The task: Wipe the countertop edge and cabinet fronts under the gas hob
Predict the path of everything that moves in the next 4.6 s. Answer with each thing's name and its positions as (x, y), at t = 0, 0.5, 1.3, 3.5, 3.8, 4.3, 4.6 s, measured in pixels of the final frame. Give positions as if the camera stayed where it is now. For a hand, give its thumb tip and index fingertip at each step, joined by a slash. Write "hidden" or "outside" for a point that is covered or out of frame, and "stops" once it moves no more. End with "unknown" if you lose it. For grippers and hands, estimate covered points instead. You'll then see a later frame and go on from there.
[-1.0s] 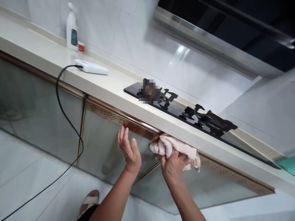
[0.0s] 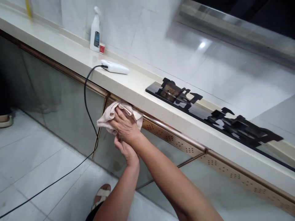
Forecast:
pale pink cleaning cloth: (120, 117) (163, 146) (172, 176) (252, 142) (200, 134) (245, 156) outside
right hand: (113, 124)/(108, 117) (155, 153)/(155, 146) (163, 177)/(159, 174) (222, 143)/(233, 125) (190, 136)/(197, 111) (241, 156)/(246, 141) outside

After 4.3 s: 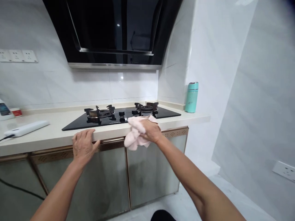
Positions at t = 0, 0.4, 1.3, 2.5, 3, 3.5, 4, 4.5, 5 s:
pale pink cleaning cloth: (140, 131) (191, 122) (111, 135) (120, 135) (53, 146) (65, 146) (132, 133) (95, 140) (94, 140)
left hand: (97, 139)/(95, 130) (98, 138)/(96, 130) (96, 141)/(94, 133) (122, 141)/(118, 129) (54, 151)/(51, 138) (76, 146)/(71, 134) (140, 137)/(135, 127) (97, 147)/(93, 133) unknown
right hand: (137, 133)/(137, 124) (186, 117)/(187, 115) (100, 132)/(106, 127) (147, 126)/(145, 126) (146, 127)/(143, 126) (145, 125)/(144, 127) (147, 127)/(146, 128) (147, 128)/(144, 126) (145, 126)/(143, 125)

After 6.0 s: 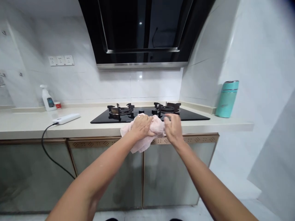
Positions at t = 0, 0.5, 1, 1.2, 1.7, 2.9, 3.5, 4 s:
pale pink cleaning cloth: (144, 131) (139, 132) (217, 125) (220, 122) (151, 123) (159, 122) (112, 121) hidden
left hand: (156, 133)/(152, 120) (120, 129)/(119, 125) (122, 127)/(120, 125) (122, 127)/(119, 125) (123, 127)/(120, 125) (123, 129)/(122, 127) (123, 131)/(120, 131) (114, 143)/(112, 136)
right hand: (163, 119)/(160, 117) (136, 131)/(138, 120) (215, 118)/(213, 119) (213, 115)/(216, 118) (144, 114)/(144, 116) (148, 117)/(151, 119) (103, 118)/(102, 117) unknown

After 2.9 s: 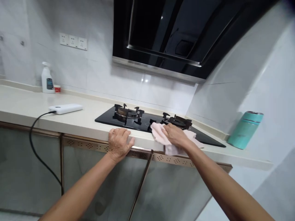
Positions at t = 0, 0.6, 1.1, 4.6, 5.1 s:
pale pink cleaning cloth: (171, 138) (118, 122) hidden hidden hidden
left hand: (133, 137)/(130, 134) (133, 140)/(128, 138) (122, 154)/(122, 146) (142, 172)/(134, 159) (140, 174)/(134, 160)
right hand: (161, 129)/(162, 131) (109, 117)/(107, 115) unknown

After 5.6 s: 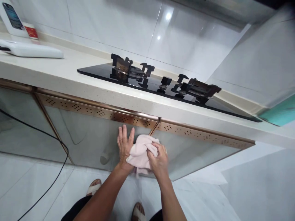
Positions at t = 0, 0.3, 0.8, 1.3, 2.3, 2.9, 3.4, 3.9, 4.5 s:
pale pink cleaning cloth: (143, 153) (172, 159) (153, 147) (133, 176) (144, 158) (143, 130) (150, 132) (59, 115) (81, 148)
left hand: (137, 141)/(134, 128) (132, 140)/(130, 131) (134, 141)/(132, 130) (135, 143)/(134, 133) (139, 147)/(133, 141) (155, 140)/(157, 129) (152, 141)/(158, 128) (75, 117)/(59, 100) (90, 148)/(74, 139)
right hand: (152, 148)/(154, 146) (186, 151)/(185, 150) (146, 151)/(144, 149) (134, 168)/(134, 164) unknown

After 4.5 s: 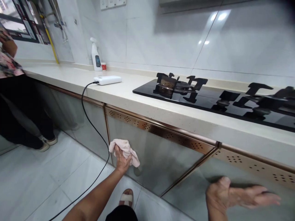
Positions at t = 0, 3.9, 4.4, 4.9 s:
pale pink cleaning cloth: (124, 152) hidden (166, 179) hidden
right hand: (221, 178)/(267, 189) (227, 176)/(269, 186) stops

